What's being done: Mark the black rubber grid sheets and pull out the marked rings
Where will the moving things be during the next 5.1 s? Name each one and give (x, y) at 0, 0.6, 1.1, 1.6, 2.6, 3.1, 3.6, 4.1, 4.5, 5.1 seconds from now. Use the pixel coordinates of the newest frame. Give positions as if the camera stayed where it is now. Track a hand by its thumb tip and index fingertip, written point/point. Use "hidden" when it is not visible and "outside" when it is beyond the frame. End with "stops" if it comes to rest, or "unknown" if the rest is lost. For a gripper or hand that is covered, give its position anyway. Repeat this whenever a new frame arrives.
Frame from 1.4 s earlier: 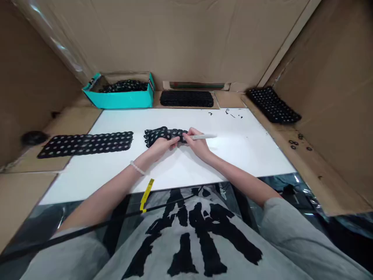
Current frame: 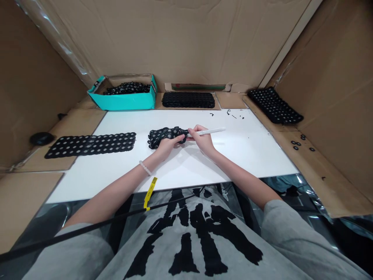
white marker pen: (208, 131) (208, 132) (202, 139) (204, 132) (206, 132) (200, 137) (199, 124) (212, 87) (226, 111) (235, 135)
black rubber grid sheet: (166, 135) (166, 136) (166, 136) (165, 134) (165, 137) (164, 137) (169, 135) (171, 111) (176, 131) (176, 131)
black rubber grid sheet: (92, 145) (92, 145) (92, 145) (92, 145) (92, 145) (92, 145) (92, 145) (92, 145) (92, 145) (87, 151)
left hand: (185, 136)/(183, 140) (185, 136)/(183, 139) (184, 138)/(184, 139) (181, 133)/(179, 139) (183, 139)/(178, 146) (183, 139)/(181, 144) (183, 146)/(180, 146) (139, 113)/(143, 114) (133, 129)/(127, 120) (125, 134)/(125, 134)
right hand: (189, 129)/(194, 136) (189, 129)/(194, 136) (186, 132)/(192, 139) (186, 130)/(192, 136) (187, 130)/(193, 136) (185, 133)/(190, 139) (185, 129)/(186, 134) (191, 98)/(198, 106) (217, 116)/(218, 122) (218, 134)/(218, 136)

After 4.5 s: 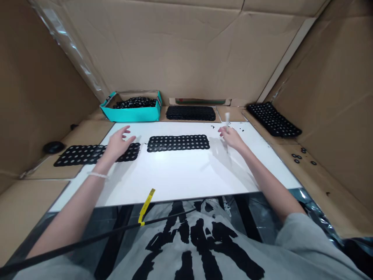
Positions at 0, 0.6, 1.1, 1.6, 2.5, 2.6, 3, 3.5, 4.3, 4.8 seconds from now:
white marker pen: (227, 124) (236, 148) (217, 156) (217, 155) (216, 157) (215, 159) (215, 160) (219, 158) (211, 165) (218, 164)
black rubber grid sheet: (96, 154) (97, 160) (147, 170) (160, 169) (160, 170) (160, 169) (160, 169) (161, 172) stops
left hand: (139, 139)/(135, 131) (133, 144)/(132, 144) (177, 166)/(177, 161) (194, 160)/(193, 160) (194, 165)/(192, 161) (193, 166)/(192, 160) (194, 164)/(193, 156) (193, 169)/(189, 165) (194, 170)/(187, 170) (195, 172)/(194, 166)
right hand: (218, 129)/(220, 135) (220, 146)/(220, 148) (201, 157)/(201, 157) (199, 154)/(202, 157) (198, 158)/(200, 161) (197, 160)/(200, 162) (197, 160)/(200, 163) (200, 158)/(203, 161) (198, 165)/(200, 169) (199, 165)/(203, 168)

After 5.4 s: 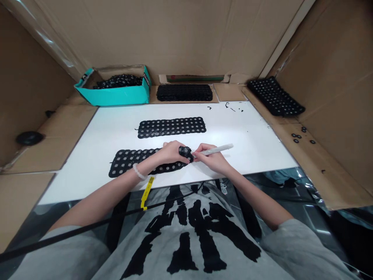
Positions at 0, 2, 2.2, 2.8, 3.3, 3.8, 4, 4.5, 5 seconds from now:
white marker pen: (213, 150) (222, 144) (221, 144) (213, 116) (211, 116) (205, 123) (211, 118) (205, 124) (209, 118)
black rubber grid sheet: (151, 161) (165, 161) (167, 164) (167, 147) stops
left hand: (191, 162)/(183, 159) (190, 178)/(192, 184) (174, 180)/(177, 186) (188, 126)/(186, 127) (190, 128)/(188, 127) (192, 129)/(190, 130) (192, 134)/(188, 128) (190, 134)/(189, 124) (188, 132)/(184, 132)
right hand: (194, 154)/(197, 157) (197, 140)/(199, 145) (196, 142)/(199, 147) (194, 121)/(198, 124) (193, 119)/(198, 123) (191, 123)/(195, 127) (193, 122)/(198, 126) (191, 126)/(197, 130) (191, 122)/(196, 125)

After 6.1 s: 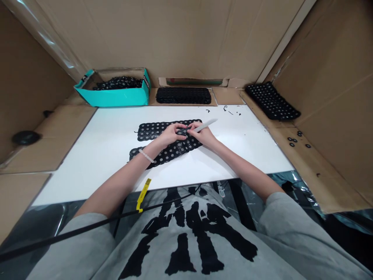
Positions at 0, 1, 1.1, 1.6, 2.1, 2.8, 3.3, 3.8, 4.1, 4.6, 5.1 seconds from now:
black rubber grid sheet: (167, 151) (170, 150) (171, 150) (170, 150) (170, 150) (170, 150) (173, 147) (174, 147) stops
left hand: (188, 139)/(187, 129) (188, 138)/(185, 137) (188, 141)/(185, 136) (187, 140)/(186, 130) (186, 139)/(186, 128) (186, 137)/(185, 126) (183, 133)/(184, 132) (186, 134)/(185, 133) (187, 136)/(186, 134) (186, 140)/(186, 131) (184, 139)/(182, 136)

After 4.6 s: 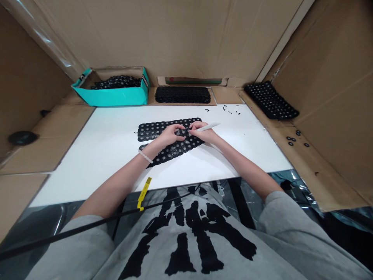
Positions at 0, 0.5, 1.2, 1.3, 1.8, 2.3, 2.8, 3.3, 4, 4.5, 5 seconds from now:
black rubber grid sheet: (174, 146) (176, 146) (175, 147) (175, 146) (175, 146) (180, 145) (180, 145) (180, 145) (186, 145) stops
left hand: (185, 139)/(185, 131) (184, 139)/(181, 136) (186, 137)/(184, 138) (185, 140)/(183, 137) (184, 141)/(184, 132) (184, 138)/(183, 137) (184, 139)/(184, 138) (186, 141)/(186, 131) (185, 140)/(180, 141) (185, 141)/(182, 139) (185, 142)/(186, 134)

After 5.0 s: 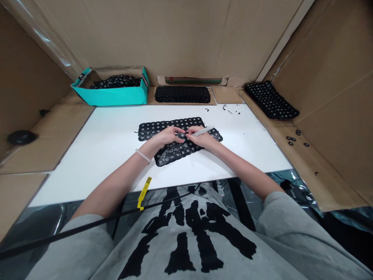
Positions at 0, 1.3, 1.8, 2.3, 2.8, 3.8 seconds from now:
black rubber grid sheet: (186, 145) (189, 144) (189, 143) (190, 143) (194, 142) (195, 141)
left hand: (185, 142)/(186, 134) (184, 144)/(182, 139) (184, 142)/(185, 134) (186, 144)/(180, 143) (185, 142)/(180, 142) (187, 137)/(183, 138)

